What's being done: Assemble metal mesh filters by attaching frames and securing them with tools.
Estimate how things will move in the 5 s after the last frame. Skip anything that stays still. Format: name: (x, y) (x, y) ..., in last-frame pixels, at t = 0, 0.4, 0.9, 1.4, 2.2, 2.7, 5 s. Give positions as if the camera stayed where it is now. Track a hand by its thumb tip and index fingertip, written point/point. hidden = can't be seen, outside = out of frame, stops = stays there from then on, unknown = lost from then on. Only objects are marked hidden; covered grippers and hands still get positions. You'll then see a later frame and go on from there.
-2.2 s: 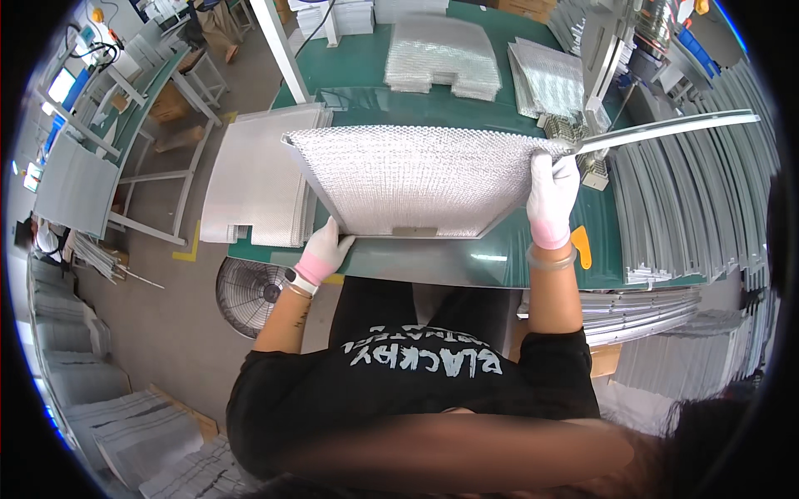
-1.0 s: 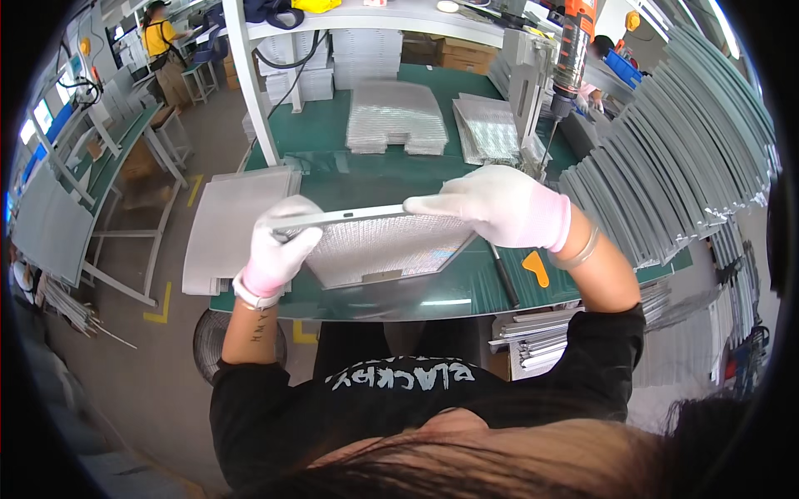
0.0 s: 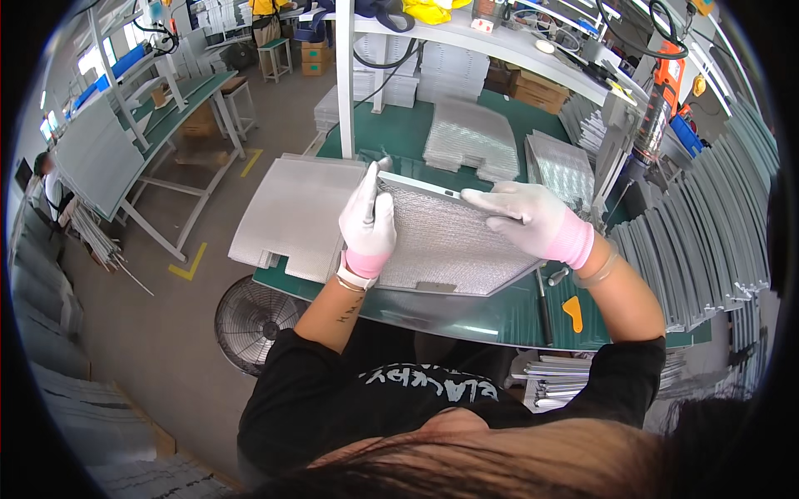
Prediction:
framed metal mesh filter: (447, 242) (445, 240) (454, 243) (498, 237) (466, 232) (461, 230) (468, 233)
black-handled mallet: (543, 306) (543, 306) (543, 306) (539, 291) (632, 284) (628, 294) (555, 298)
orange electric screwdriver with screw feeder: (655, 115) (655, 115) (655, 115) (655, 115) (655, 115) (655, 115) (633, 217)
left hand: (385, 193)/(375, 161) (382, 190)/(378, 167) (384, 200)/(377, 179) (500, 211)/(527, 201) (549, 271)/(538, 245) (544, 269)/(544, 234) (547, 274)/(550, 259)
right hand: (497, 222)/(463, 193) (496, 218)/(463, 190) (498, 229)/(469, 199) (537, 313)/(547, 298) (625, 326)/(643, 289) (597, 324)/(614, 290) (661, 198)/(642, 176)

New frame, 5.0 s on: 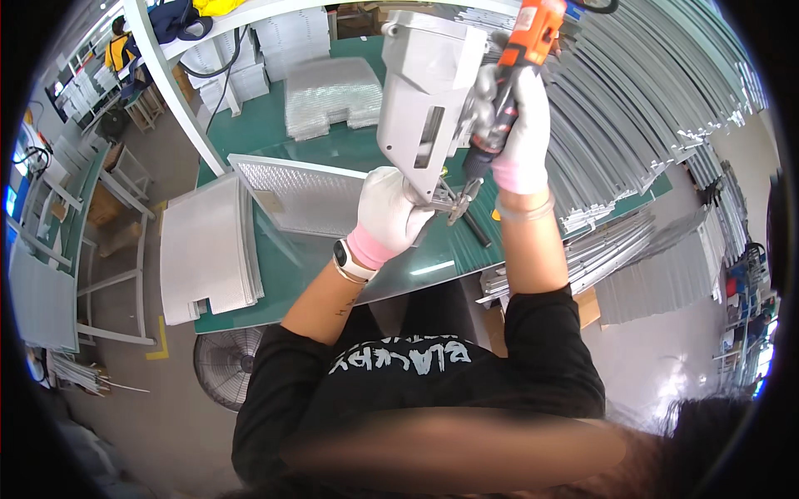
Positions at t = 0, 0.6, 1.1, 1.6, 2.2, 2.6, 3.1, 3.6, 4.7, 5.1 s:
framed metal mesh filter: (328, 201) (330, 198) (330, 196) (334, 190) (332, 192) (332, 192) (327, 189) (293, 209) (358, 285) (426, 310)
orange electric screwdriver with screw feeder: (506, 100) (550, 46) (514, 35) (480, 68) (526, 35) (512, 40) (455, 66) (434, 61) (480, 56) (494, 119)
left hand: (436, 203)/(434, 184) (455, 197)/(430, 191) (441, 190)/(442, 180) (446, 187)/(447, 181) (442, 188)/(449, 172) (446, 189)/(451, 173) (447, 195)/(445, 184) (455, 201)/(447, 194) (325, 279)/(320, 262) (409, 296)/(396, 289)
right hand: (534, 64)/(500, 49) (583, 3)/outside outside (495, 16)/(459, 38) outside outside (478, 20)/(417, 10) (482, 42)/(389, 31) (515, 12)/(471, 21) (513, 97)/(462, 66)

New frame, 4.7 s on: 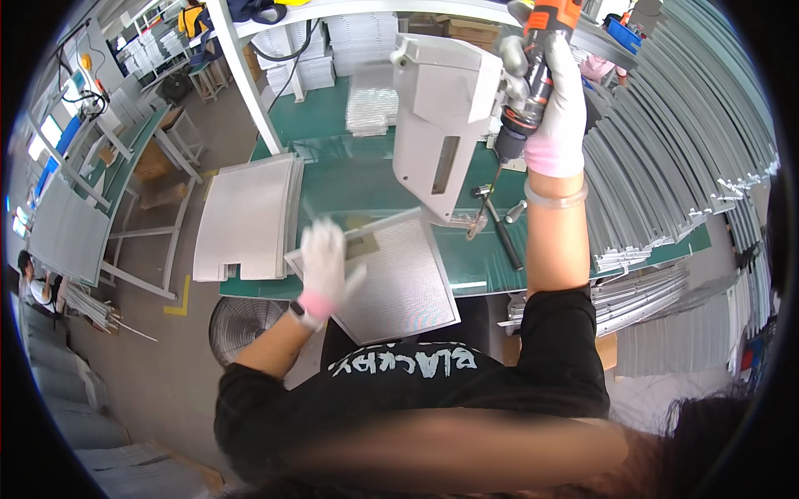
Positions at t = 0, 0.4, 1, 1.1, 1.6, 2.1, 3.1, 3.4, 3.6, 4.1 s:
framed metal mesh filter: (386, 281) (444, 311) (447, 320) (446, 322) (450, 331) (390, 276) (606, 360) (572, 398) (565, 377) (549, 365)
orange electric screwdriver with screw feeder: (537, 81) (520, 137) (474, 181) (478, 188) (482, 199) (571, 24) hidden hidden hidden outside
fine flat mesh sheet: hidden hidden hidden hidden hidden hidden (250, 216) (250, 216) (251, 209) (221, 210)
left hand: (356, 269)/(354, 251) (432, 300)/(421, 290) (435, 313)/(440, 293) (438, 316)/(443, 296) (438, 331)/(437, 295) (403, 203)/(389, 198) (276, 251)/(243, 236) (270, 249)/(243, 233) (246, 241)/(226, 230) (193, 234)/(184, 225)
right hand: (560, 38)/(521, 43) (553, 119)/(512, 85) (503, 186)/(468, 146) (498, 202)/(461, 166) (505, 218)/(453, 184) (560, 23)/outside (617, 411)/(614, 410) (569, 441)/(561, 446) (559, 424)/(551, 428) (544, 400)/(540, 402)

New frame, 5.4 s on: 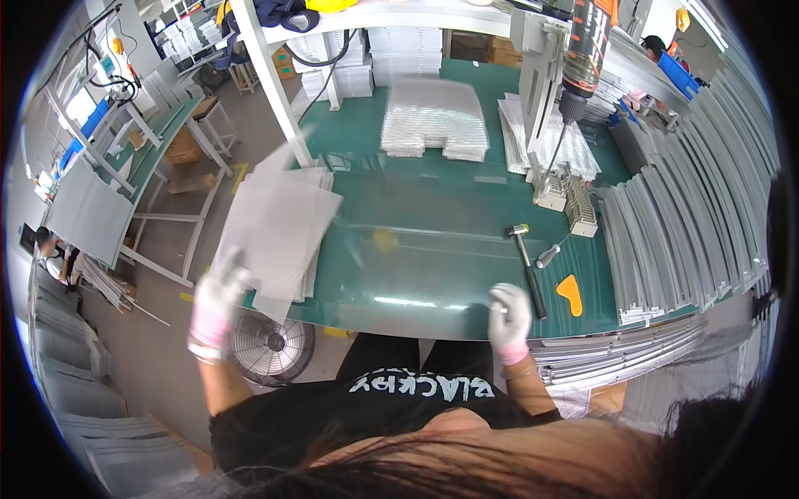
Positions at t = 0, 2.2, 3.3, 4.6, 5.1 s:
fine flat mesh sheet: (260, 225) (438, 249) (438, 249) (438, 249) hidden
fine flat mesh sheet: (290, 237) (271, 211) (267, 234) stops
corrugated mesh sheet: (433, 115) (433, 115) (437, 108) (442, 264) (441, 262)
left hand: (251, 275)/(241, 254) (205, 253)/(218, 227) (414, 125)/(398, 105) (401, 296)/(377, 261) (398, 297)/(376, 264)
right hand: (492, 307)/(492, 290) (330, 225)/(336, 196) (458, 149)/(481, 140) (486, 310)/(502, 282) (480, 310)/(497, 283)

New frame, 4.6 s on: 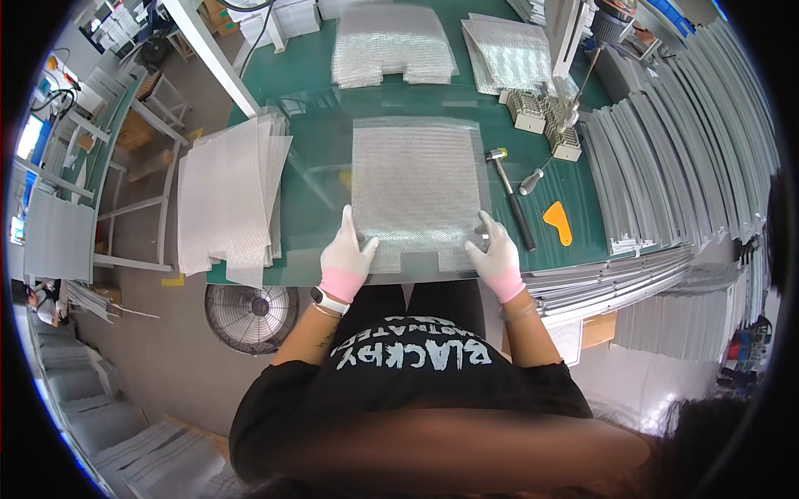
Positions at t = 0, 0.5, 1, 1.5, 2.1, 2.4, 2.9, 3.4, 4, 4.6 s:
corrugated mesh sheet: (416, 200) (414, 197) (412, 195) (406, 181) (406, 181) hidden hidden hidden hidden hidden
shiny expanded mesh sheet: (509, 54) (509, 54) (509, 54) (517, 14) (412, 148) (408, 174) (408, 175) (405, 211) (408, 220) (408, 231)
left hand: (376, 240)/(344, 205) (373, 241)/(344, 209) (369, 237)/(360, 203) (362, 217)/(343, 176) (367, 211)/(355, 176) (376, 222)/(349, 183) (377, 221)/(352, 185) (372, 256)/(357, 220) (385, 287)/(393, 289) (399, 295)/(410, 297)
right hand: (469, 245)/(484, 213) (463, 246)/(478, 214) (485, 168)/(489, 154) (528, 61)/(549, 54) (488, 213)/(520, 166) (464, 219)/(491, 177) (458, 216)/(470, 192) (530, 128)/(535, 118) (434, 305)/(426, 298) (426, 301)/(418, 298)

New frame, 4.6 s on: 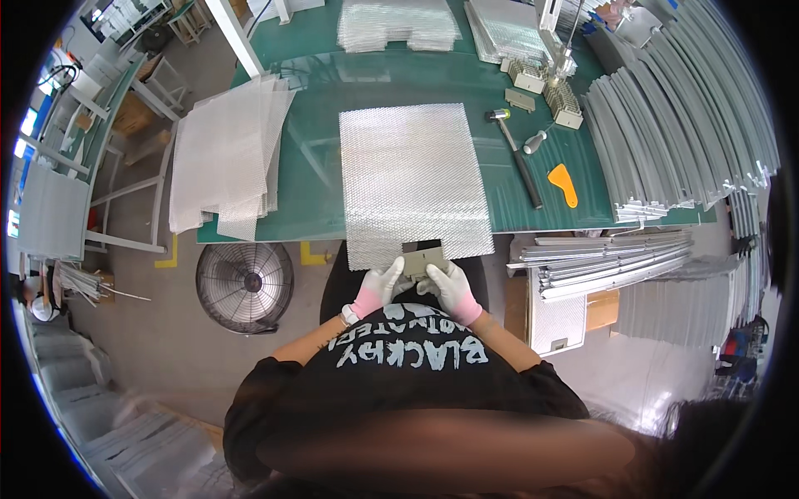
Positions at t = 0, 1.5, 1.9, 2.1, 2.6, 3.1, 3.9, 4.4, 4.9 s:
shiny expanded mesh sheet: (412, 182) (429, 195) (434, 195) (420, 171) (411, 133) (411, 133) (411, 133) (404, 119) (406, 111)
gray plastic latch: (423, 262) (454, 278) (462, 274) (436, 240) (406, 186) (406, 186) (406, 186) (389, 166) (396, 161)
long aluminum frame strip: hidden hidden hidden hidden (557, 267) (430, 230) (471, 281) (468, 293) (465, 293)
left hand: (400, 257)/(411, 262) (453, 253)/(470, 217) (455, 253)/(468, 227) (435, 215)/(448, 193) (440, 291)/(444, 281) (204, 203)/(225, 176) (378, 267)/(357, 236) (445, 164)/(460, 171) (455, 161)/(462, 162)
right hand: (430, 265)/(421, 263) (470, 262)/(454, 260) (470, 257)/(460, 257) (438, 254)/(434, 246) (462, 275)/(458, 267) (561, 253)/(542, 238) (478, 157)/(473, 161) (470, 231)/(475, 203) (468, 225)/(473, 197)

